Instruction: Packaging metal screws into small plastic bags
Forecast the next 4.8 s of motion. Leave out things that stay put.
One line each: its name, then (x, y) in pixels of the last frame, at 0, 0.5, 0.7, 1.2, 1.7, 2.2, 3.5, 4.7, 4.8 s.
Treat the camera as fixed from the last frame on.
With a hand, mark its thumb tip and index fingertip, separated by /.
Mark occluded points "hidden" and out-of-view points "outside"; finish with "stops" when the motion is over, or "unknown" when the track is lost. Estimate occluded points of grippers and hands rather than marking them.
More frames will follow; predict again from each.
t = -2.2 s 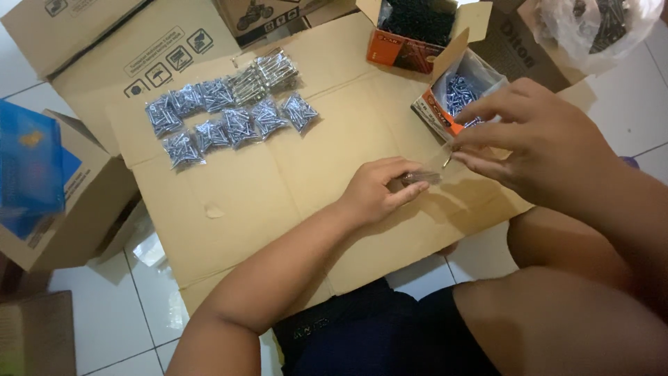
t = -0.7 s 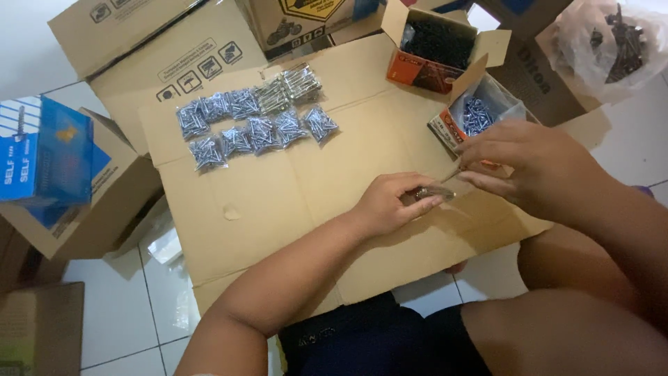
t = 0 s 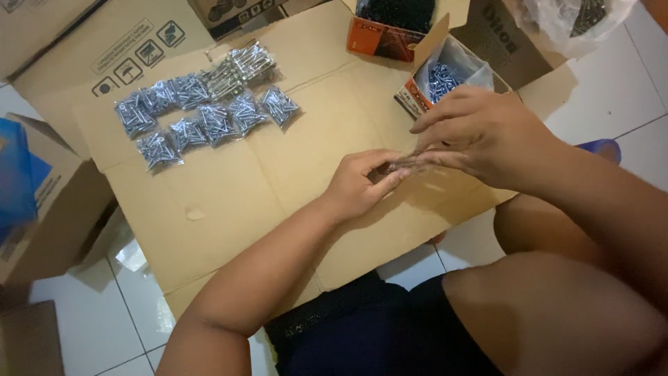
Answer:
small clear plastic bag of long screws: (397, 167) (397, 169) (397, 168) (403, 166) (405, 168) (402, 156) (402, 153) (395, 158) (395, 147)
left hand: (407, 174)/(409, 161) (402, 174)/(413, 155) (405, 173)/(414, 155) (403, 170)/(414, 158) (403, 168)/(413, 162) (394, 157)/(407, 152) (392, 156)/(405, 143) (396, 162)/(402, 151) (391, 154)/(397, 144)
right hand: (422, 165)/(416, 148) (423, 173)/(426, 157) (424, 174)/(422, 157) (432, 160)/(420, 150) (442, 170)/(429, 148) (425, 162)/(409, 148) (425, 155)/(409, 142) (420, 157)/(413, 139) (417, 142)/(417, 105)

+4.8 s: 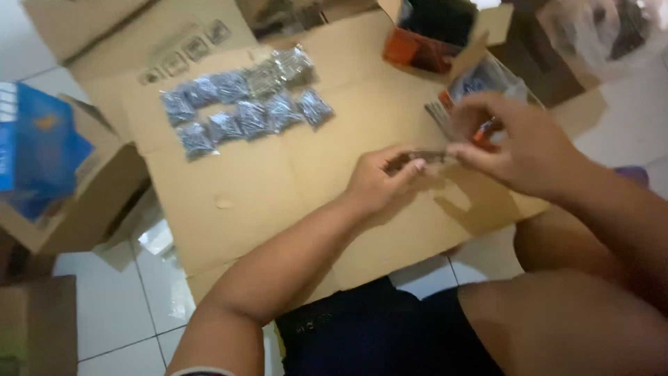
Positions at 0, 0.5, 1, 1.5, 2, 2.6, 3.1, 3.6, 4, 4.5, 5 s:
small clear plastic bag of long screws: (426, 158) (432, 164) (429, 167) (431, 168) (434, 169) (434, 163) (428, 175) (427, 170) stops
left hand: (421, 164)/(428, 155) (427, 171)/(431, 154) (425, 175)/(433, 160) (430, 176)/(434, 166) (428, 173)/(435, 168) (427, 172)/(432, 161) (432, 182)/(438, 172) (429, 179)/(430, 166) (429, 181)/(432, 168) (433, 178)/(437, 167) (433, 177)/(435, 165)
right hand: (450, 155)/(453, 119) (460, 155)/(461, 144) (446, 182)/(440, 162) (445, 179)/(433, 168) (450, 179)/(448, 166) (458, 170)/(461, 166) (571, 68)/(574, 67) (607, 60)/(624, 43) (605, 40)/(613, 33) (643, 19)/(659, 24) unknown

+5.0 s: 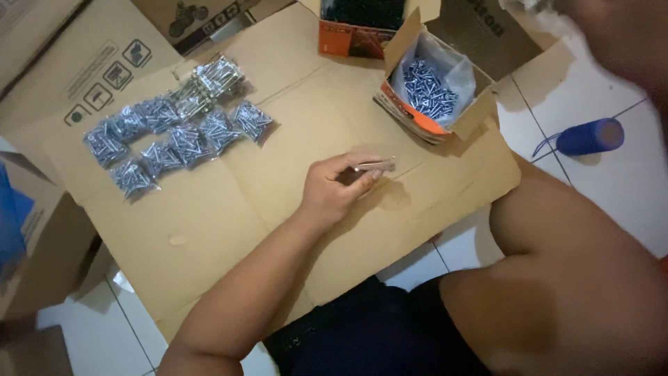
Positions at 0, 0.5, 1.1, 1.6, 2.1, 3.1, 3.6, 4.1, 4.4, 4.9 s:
long brass-coloured screw: hidden (406, 175) (398, 160) (383, 161) (376, 160) hidden hidden hidden hidden hidden
left hand: (381, 173)/(382, 159) (373, 176)/(381, 159) (379, 177)/(385, 159) (384, 177)/(385, 169) (379, 174)/(380, 153) (380, 175)/(380, 148) (379, 173)/(378, 149) (375, 171)/(379, 159) (368, 166)/(375, 156) (370, 165)/(369, 147)

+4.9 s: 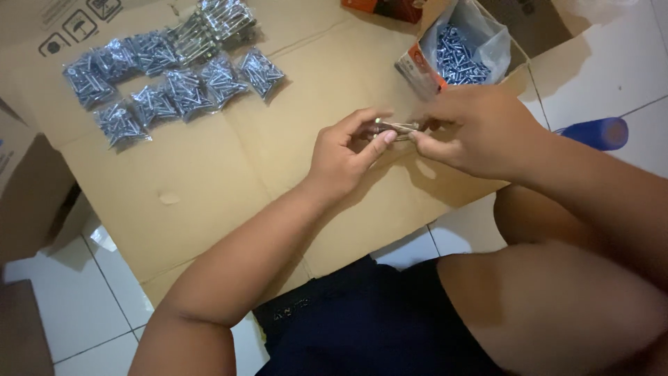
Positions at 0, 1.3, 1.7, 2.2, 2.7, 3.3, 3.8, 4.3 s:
left hand: (392, 137)/(392, 117) (379, 125)/(383, 115) (382, 129)/(387, 120) (395, 144)/(393, 134) (388, 137)/(392, 125) (387, 133)/(391, 113) stops
right hand: (417, 137)/(412, 128) (408, 132)/(417, 123) (407, 131)/(421, 126) (412, 141)/(418, 130) (416, 138)/(411, 126) (421, 110)/(414, 110) (416, 118)/(411, 115) (417, 138)/(407, 122)

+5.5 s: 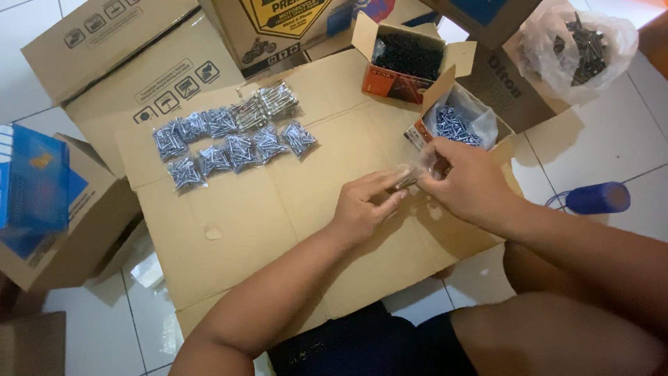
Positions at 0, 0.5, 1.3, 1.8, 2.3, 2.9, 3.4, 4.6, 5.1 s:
left hand: (406, 191)/(409, 171) (402, 187)/(403, 177) (409, 198)/(409, 186) (406, 195)/(409, 182) (403, 191)/(407, 178) (402, 193)/(406, 180) (403, 194)/(406, 182) (396, 187)/(405, 175) (393, 185)/(402, 175)
right hand: (419, 175)/(420, 164) (419, 179)/(412, 138) (432, 184)/(426, 174) (526, 77)/(516, 70) (584, 87)/(581, 69) (574, 106)/(574, 100) (564, 104)/(561, 97) (592, 57)/(593, 57) (507, 96)/(497, 99)

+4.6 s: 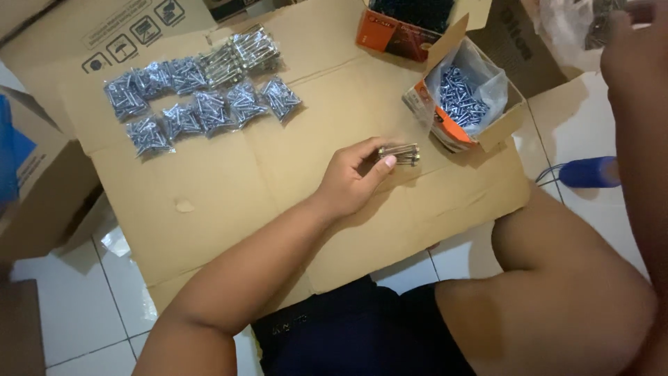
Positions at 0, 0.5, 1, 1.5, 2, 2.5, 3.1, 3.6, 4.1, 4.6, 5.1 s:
small clear plastic bag of long screws: (400, 154) (397, 154) (393, 150) (395, 147) (399, 152) (403, 158) (406, 162) stops
long brass-coloured screw: hidden (507, 86) hidden hidden hidden (467, 113) (436, 133) (427, 147) (425, 156) hidden hidden
left hand: (392, 159)/(403, 145) (389, 157)/(400, 146) (384, 153)/(397, 141) (386, 154)/(396, 134) (388, 160)/(399, 143) (394, 164)/(406, 150) (398, 168)/(409, 153) stops
right hand: (623, 12)/(624, 13) (528, 56)/(515, 59) (413, 160)/(402, 142) (424, 148)/(413, 142) (425, 143)/(419, 134) (473, 110)/(471, 93) (450, 140)/(454, 121) (440, 150)/(441, 139) (429, 158)/(441, 147) (431, 155)/(434, 148) (435, 153)/(423, 150)

